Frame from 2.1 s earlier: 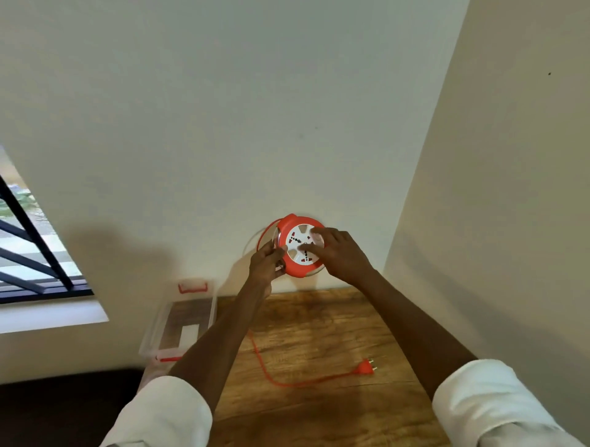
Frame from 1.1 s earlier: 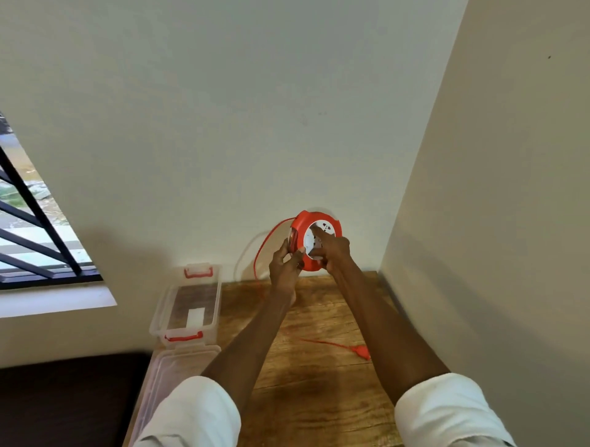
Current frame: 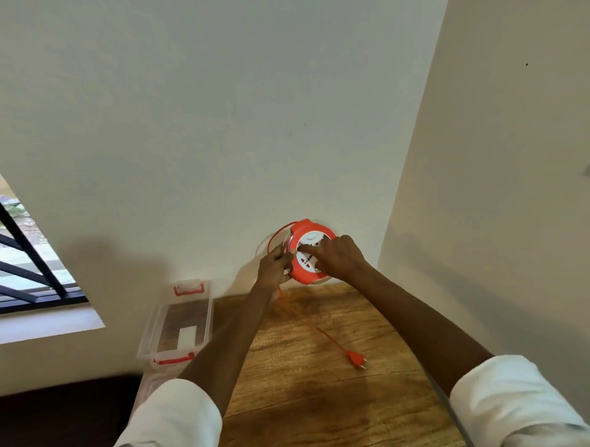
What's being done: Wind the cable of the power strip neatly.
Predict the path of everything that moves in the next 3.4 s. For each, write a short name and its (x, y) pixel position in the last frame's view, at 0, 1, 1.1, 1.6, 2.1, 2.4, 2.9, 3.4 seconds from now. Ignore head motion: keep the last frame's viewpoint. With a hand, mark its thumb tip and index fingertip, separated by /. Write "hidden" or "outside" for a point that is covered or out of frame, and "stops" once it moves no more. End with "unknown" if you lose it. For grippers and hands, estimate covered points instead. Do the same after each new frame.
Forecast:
red and white round power strip reel: (312, 251) (305, 268) (306, 272) (309, 263) (312, 277) (315, 274) (306, 282) (308, 281)
left hand: (295, 249)/(291, 245) (287, 259)/(286, 258) (288, 262)/(288, 261) (293, 260)/(292, 257) (300, 281)/(297, 274) (302, 274)/(301, 268) (293, 270)/(291, 266) (293, 275)/(292, 271)
right hand: (316, 266)/(300, 242) (318, 280)/(301, 262) (323, 287)/(302, 271) (311, 278)/(301, 254) (301, 272)/(321, 263) (313, 266)/(320, 274) (333, 307)/(304, 290) (315, 295)/(300, 275)

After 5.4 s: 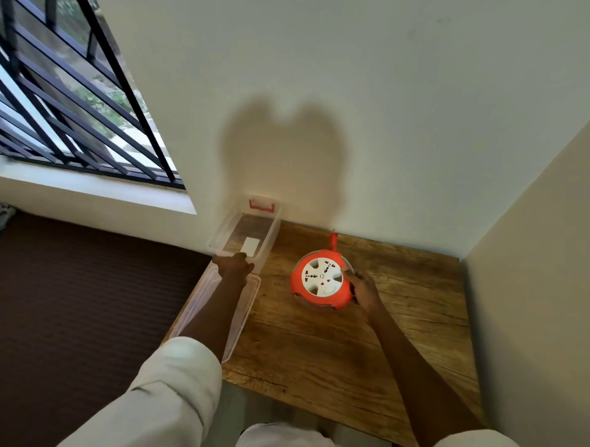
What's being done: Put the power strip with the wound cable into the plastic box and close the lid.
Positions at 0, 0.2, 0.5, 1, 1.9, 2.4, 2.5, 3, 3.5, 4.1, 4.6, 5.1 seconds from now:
red and white round power strip reel: (322, 278) (330, 283) (347, 286) (371, 306) (345, 310) (345, 305) stops
clear plastic box with red latches: (247, 234) (261, 238) (285, 246) (336, 309) (333, 306) (335, 306) (336, 306) (337, 306) (337, 306) (337, 306) (336, 310) (338, 319)
left hand: (217, 258)/(196, 258) (252, 259)/(236, 254) (276, 271)/(257, 256) (300, 300)/(298, 282) (295, 304)/(287, 291) (294, 303)/(287, 291) (295, 303)/(287, 291) (273, 294)/(285, 300) (252, 301)/(277, 304) (243, 301)/(269, 300) (295, 308)/(289, 292) (279, 305)/(282, 305)
right hand: (343, 269)/(341, 272) (352, 275)/(349, 277) (370, 284)/(366, 285) (398, 309)/(393, 313) (349, 295)/(347, 278) (346, 287)/(340, 273) (348, 288)/(344, 272) (386, 300)/(387, 292) (395, 335)/(381, 343) (391, 347)/(381, 348) (395, 350)/(385, 347) (391, 339)/(379, 336)

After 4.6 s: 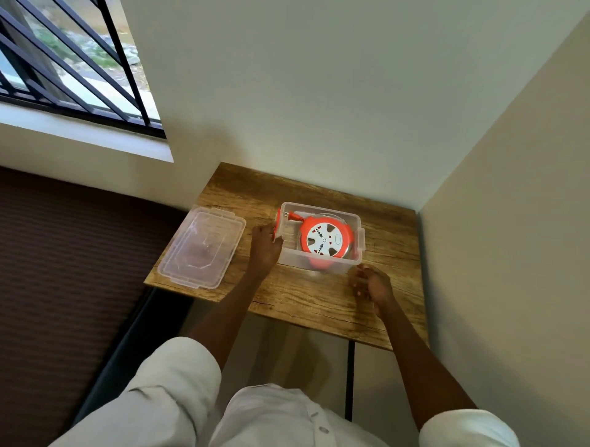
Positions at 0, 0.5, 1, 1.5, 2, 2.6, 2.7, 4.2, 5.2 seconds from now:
red and white round power strip reel: (324, 239) (324, 239) (324, 239) (324, 239) (324, 239) (324, 239) (324, 239) (324, 239) (304, 242)
clear plastic box with red latches: (319, 238) (322, 241) (322, 241) (322, 241) (322, 241) (322, 241) (322, 241) (322, 242) (303, 237)
clear plastic lid: (202, 247) (202, 247) (202, 247) (204, 245) (235, 182) (333, 221) (326, 223) (315, 233) (293, 233)
left hand: (283, 237)/(277, 225) (267, 235)/(269, 237) (253, 245)/(259, 246) (188, 277)/(181, 283) (223, 214)/(210, 211) (295, 222)/(293, 212) (288, 225)/(285, 213) (280, 231)/(270, 227) (266, 212)/(261, 207)
right hand: (365, 270)/(357, 270) (363, 262)/(352, 261) (364, 259)/(354, 260) (361, 266)/(353, 266) (383, 248)/(377, 249) (379, 234)/(377, 224) (372, 240)/(369, 232) (369, 253)/(359, 257) (345, 257)/(338, 256)

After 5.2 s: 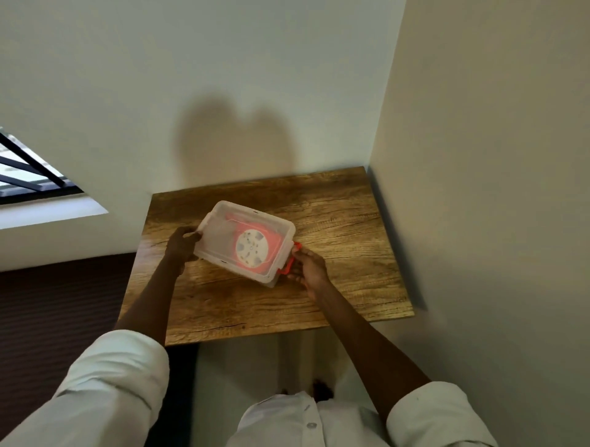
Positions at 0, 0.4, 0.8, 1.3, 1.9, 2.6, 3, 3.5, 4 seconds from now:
red and white round power strip reel: (253, 248) (275, 240) (279, 236) (279, 236) (279, 236) (273, 234) (226, 220) (169, 214) (156, 200)
clear plastic box with red latches: (244, 247) (264, 244) (272, 243) (268, 240) (269, 240) (260, 236) (213, 226) (151, 218) (135, 201)
clear plastic lid: (244, 241) (265, 235) (273, 234) (270, 231) (270, 233) (261, 230) (216, 223) (160, 219) (147, 203)
left hand: (201, 234)/(197, 230) (203, 245)/(209, 245) (207, 244)/(223, 245) (230, 244)/(224, 236) (227, 245)/(223, 229) (254, 260)/(235, 243) (225, 269)/(211, 252) (170, 258)/(166, 241) (154, 237)/(154, 223)
right hand: (294, 250)/(289, 250) (317, 226)/(314, 232) (319, 212)/(319, 218) (301, 223)/(310, 210) (310, 228)/(317, 208) (282, 255)/(296, 213) (255, 225)/(252, 204) (177, 205)/(187, 187) (157, 195)/(173, 173)

